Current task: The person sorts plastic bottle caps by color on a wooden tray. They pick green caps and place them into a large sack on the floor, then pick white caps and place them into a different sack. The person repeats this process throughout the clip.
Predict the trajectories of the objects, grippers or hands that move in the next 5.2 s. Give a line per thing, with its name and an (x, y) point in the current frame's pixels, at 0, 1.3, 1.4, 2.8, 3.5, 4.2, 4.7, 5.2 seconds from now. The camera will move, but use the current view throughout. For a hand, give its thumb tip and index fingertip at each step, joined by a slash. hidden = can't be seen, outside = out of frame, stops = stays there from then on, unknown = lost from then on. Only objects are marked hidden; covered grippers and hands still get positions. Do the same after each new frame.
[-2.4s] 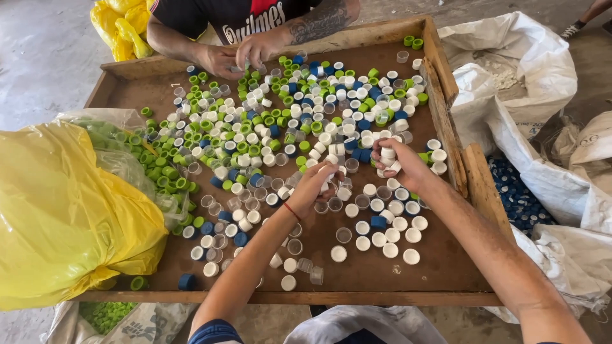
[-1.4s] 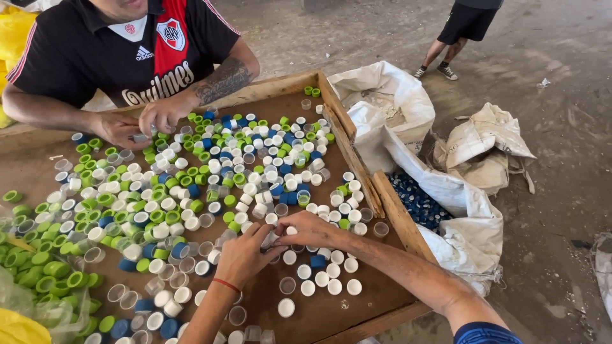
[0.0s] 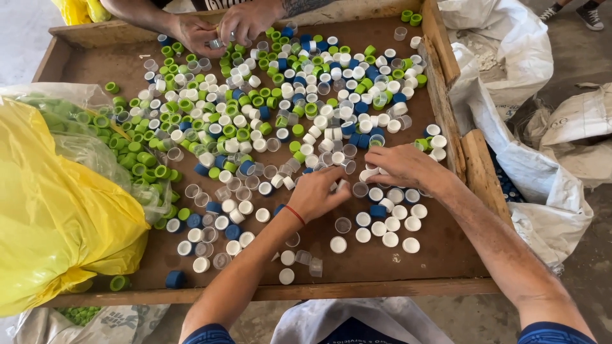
handful of white bottle caps: (337, 185) (337, 183) (339, 184) (369, 236) (369, 214) (367, 218) (446, 251) (611, 295)
handful of white bottle caps: (371, 174) (407, 130) (408, 129) (413, 129) (392, 141) (406, 183) (596, 241) (557, 326)
left hand: (349, 190)/(344, 183) (339, 161)/(351, 171) (343, 163)/(354, 174) (368, 240)/(372, 228) (369, 216)/(370, 209) (367, 217)/(369, 208) (457, 266)/(454, 251) outside/(609, 291)
right hand: (369, 179)/(374, 166) (408, 108)/(397, 116) (409, 109)/(399, 114) (410, 107)/(404, 110) (386, 120)/(387, 123) (397, 188)/(403, 178) outside/(591, 226) (571, 317)/(546, 308)

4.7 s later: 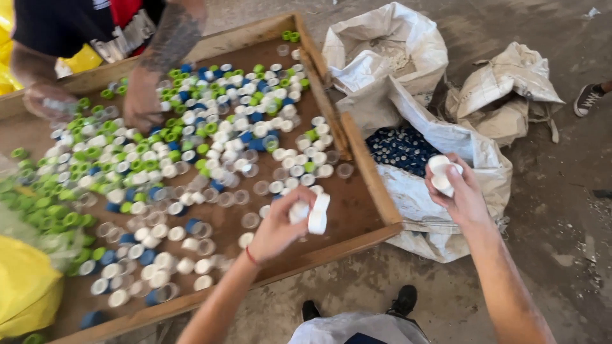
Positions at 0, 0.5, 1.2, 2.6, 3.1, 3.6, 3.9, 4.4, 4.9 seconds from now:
handful of white bottle caps: (311, 212) (485, 220) (418, 141) hidden hidden hidden hidden hidden hidden
handful of white bottle caps: (443, 175) (484, 267) (451, 206) hidden hidden hidden hidden hidden hidden
left hand: (322, 222)/(318, 210) (490, 219)/(484, 217) (418, 138)/(417, 142) (401, 91)/(404, 94) (410, 68)/(411, 79) (386, 184)/(391, 189) (426, 170)/(428, 169) (453, 261)/(458, 252) (297, 169)/(301, 160)
right hand: (449, 163)/(438, 164) (492, 256)/(473, 254) (454, 194)/(448, 199) unknown

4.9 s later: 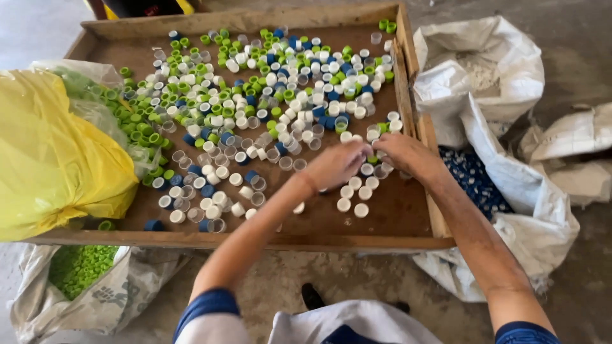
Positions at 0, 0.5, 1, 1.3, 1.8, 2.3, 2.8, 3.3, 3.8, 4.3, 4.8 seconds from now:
handful of white bottle caps: hidden hidden (314, 128) (300, 133) (302, 135) (313, 154) (311, 150) (327, 153) (329, 150) (335, 149) (317, 135)
handful of white bottle caps: hidden hidden (358, 135) (374, 123) (385, 124) (362, 158) (350, 156) (353, 140) (348, 140) hidden hidden
left hand: (363, 164)/(369, 157) (352, 155)/(358, 143) (315, 131)/(326, 125) (302, 129)/(306, 132) (310, 113)/(308, 125) (323, 158)/(311, 153) (325, 152)/(307, 150) (345, 160)/(341, 150) (348, 148)/(343, 142) (345, 153)/(339, 145) (309, 119)/(327, 127)
right hand: (381, 162)/(376, 151) (365, 152)/(365, 142) (355, 137)/(354, 133) (375, 121)/(362, 114) (387, 97)/(381, 117) (348, 164)/(347, 165) (345, 159)/(350, 156) (355, 134)/(352, 140) (349, 137)/(346, 138) (354, 134)/(357, 129) (349, 159)/(351, 162)

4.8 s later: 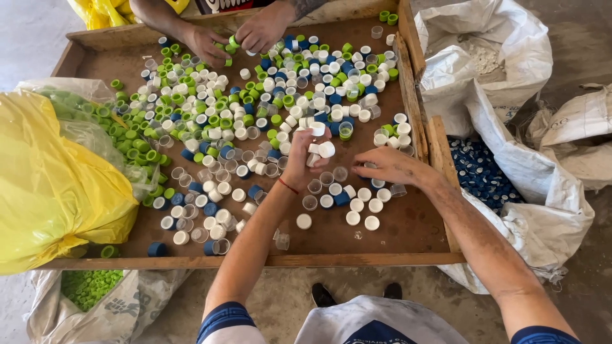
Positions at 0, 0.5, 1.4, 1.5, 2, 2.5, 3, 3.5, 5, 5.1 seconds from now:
handful of white bottle caps: (319, 145) (328, 150) (325, 156) (328, 160) (343, 189) (343, 193) (347, 188) (355, 199) (350, 220) (350, 220)
handful of white bottle caps: hidden hidden hidden hidden (369, 191) (369, 192) (364, 179) (368, 168) (371, 152) (370, 151)
left hand: (311, 130)/(330, 136) (323, 138)/(341, 138) (329, 144)/(337, 146) (335, 150)/(340, 154) (348, 195)/(349, 187) (348, 206)/(350, 194) (350, 192)/(351, 185) (354, 211)/(362, 203) (348, 225)/(352, 219) (349, 225)/(352, 219)
right hand: (355, 171)/(356, 172) (349, 163)/(347, 136) (356, 169)/(347, 165) (353, 183)/(349, 177) (366, 201)/(365, 197) (371, 207)/(367, 197) (365, 191)/(366, 182) (364, 174)/(368, 169) (371, 156)/(368, 157) (371, 156)/(367, 156)

